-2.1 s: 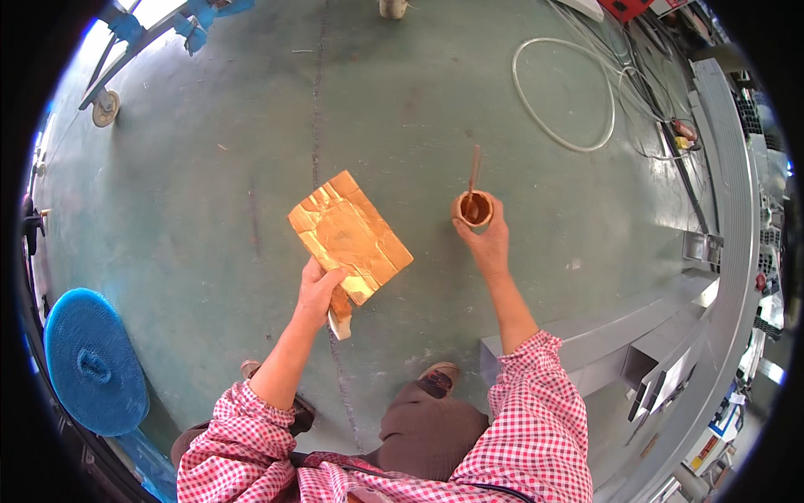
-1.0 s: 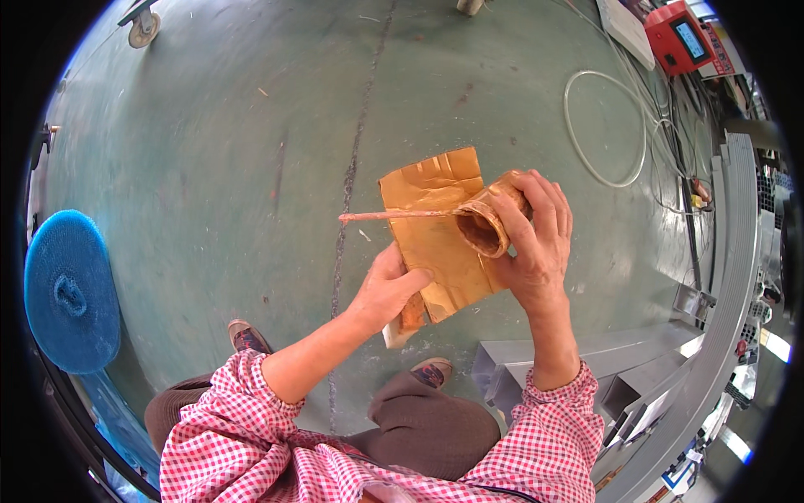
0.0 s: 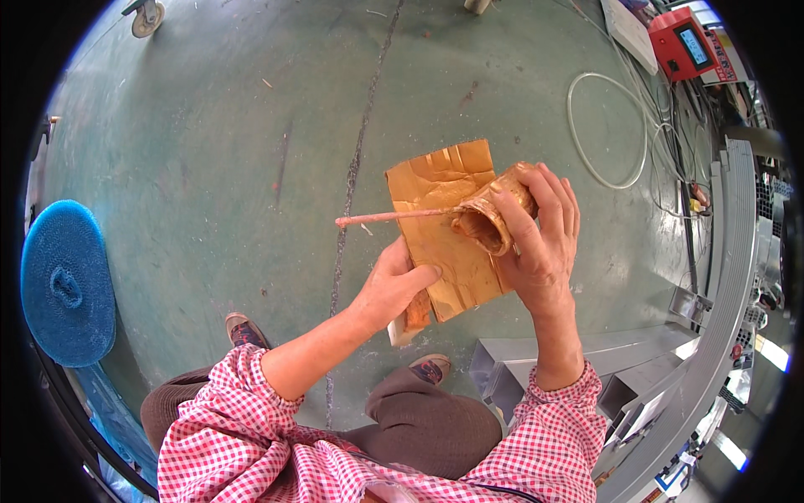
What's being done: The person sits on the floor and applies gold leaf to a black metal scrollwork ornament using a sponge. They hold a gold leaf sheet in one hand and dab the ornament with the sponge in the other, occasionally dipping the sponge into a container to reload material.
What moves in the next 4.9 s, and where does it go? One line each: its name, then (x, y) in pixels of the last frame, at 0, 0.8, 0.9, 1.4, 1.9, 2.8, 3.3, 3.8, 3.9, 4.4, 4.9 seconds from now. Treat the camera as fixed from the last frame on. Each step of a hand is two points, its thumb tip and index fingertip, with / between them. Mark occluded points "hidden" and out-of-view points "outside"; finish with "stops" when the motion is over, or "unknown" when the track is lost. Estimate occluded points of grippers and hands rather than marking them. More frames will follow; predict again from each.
gold-coated cardboard palette: (448, 229) (449, 228) (449, 228) (451, 228) (443, 220) (384, 167) (334, 129) hidden hidden hidden hidden
gold paint cup with stirring stick: (498, 211) (501, 210) (501, 210) (505, 211) (523, 218) (510, 213) (513, 220) (513, 220) hidden hidden hidden
gold-stained sponge: (411, 317) (410, 316) (409, 316) (409, 317) (406, 312) (367, 265) (350, 280) outside hidden hidden hidden
left hand: (438, 269)/(444, 232) (435, 270)/(445, 232) (434, 269)/(445, 232) (434, 270)/(445, 231) (429, 261)/(436, 228) (373, 211)/(377, 181) (325, 197)/(331, 168) unknown
right hand: (501, 221)/(495, 191) (500, 227)/(496, 192) (499, 225)/(496, 192) (503, 227)/(500, 191) (490, 243)/(531, 183) (498, 219)/(520, 206) (327, 330)/(356, 261) outside unknown

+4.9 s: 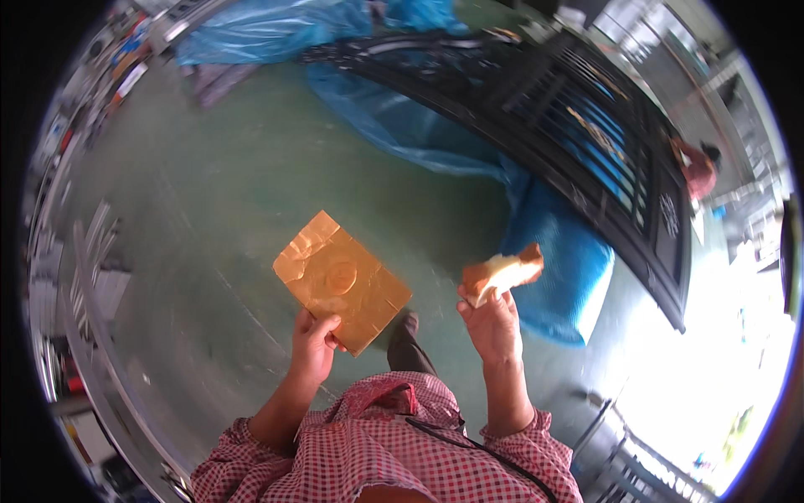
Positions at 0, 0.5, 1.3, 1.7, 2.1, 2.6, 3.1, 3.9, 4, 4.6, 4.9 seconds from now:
gold-coated cardboard palette: (342, 282) (265, 163) (243, 20) outside outside outside outside outside outside outside (519, 6)
gold-stained sponge: (501, 274) (361, 105) outside outside outside outside outside outside outside (524, 1) (526, 3)
left hand: (332, 313)/(331, 298) (257, 184)/(257, 178) (236, 27)/(239, 27) outside outside outside outside outside outside outside (512, 0)/(515, 4)
right hand: (502, 288)/(484, 266) (355, 115)/(353, 114) outside/(297, 1) outside outside outside outside outside outside outside/(523, 3) (521, 3)/(529, 5)

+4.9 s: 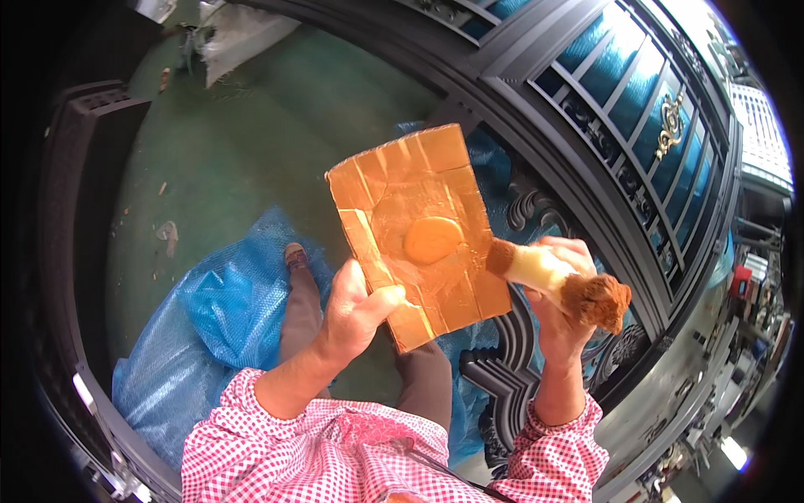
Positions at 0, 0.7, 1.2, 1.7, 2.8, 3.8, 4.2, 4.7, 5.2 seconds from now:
gold-coated cardboard palette: (421, 235) (403, 203) (403, 176) (367, 169) (364, 175) (352, 175) stops
gold-stained sponge: (557, 280) (467, 226) (497, 198) (473, 187) (484, 175) (437, 149) (426, 156) (421, 153) (435, 160)
left hand: (396, 287)/(397, 252) (384, 232)/(391, 215) (387, 196)/(389, 182) (351, 189)/(350, 170) (348, 196)/(347, 178) (341, 199)/(338, 182) stops
right hand: (517, 289)/(542, 249) (445, 237)/(462, 216) (479, 206)/(490, 195) (462, 189)/(465, 177) (475, 178)/(479, 166) (441, 162)/(448, 153) (438, 172)/(446, 166) (431, 168)/(438, 160) (440, 167)/(437, 150)

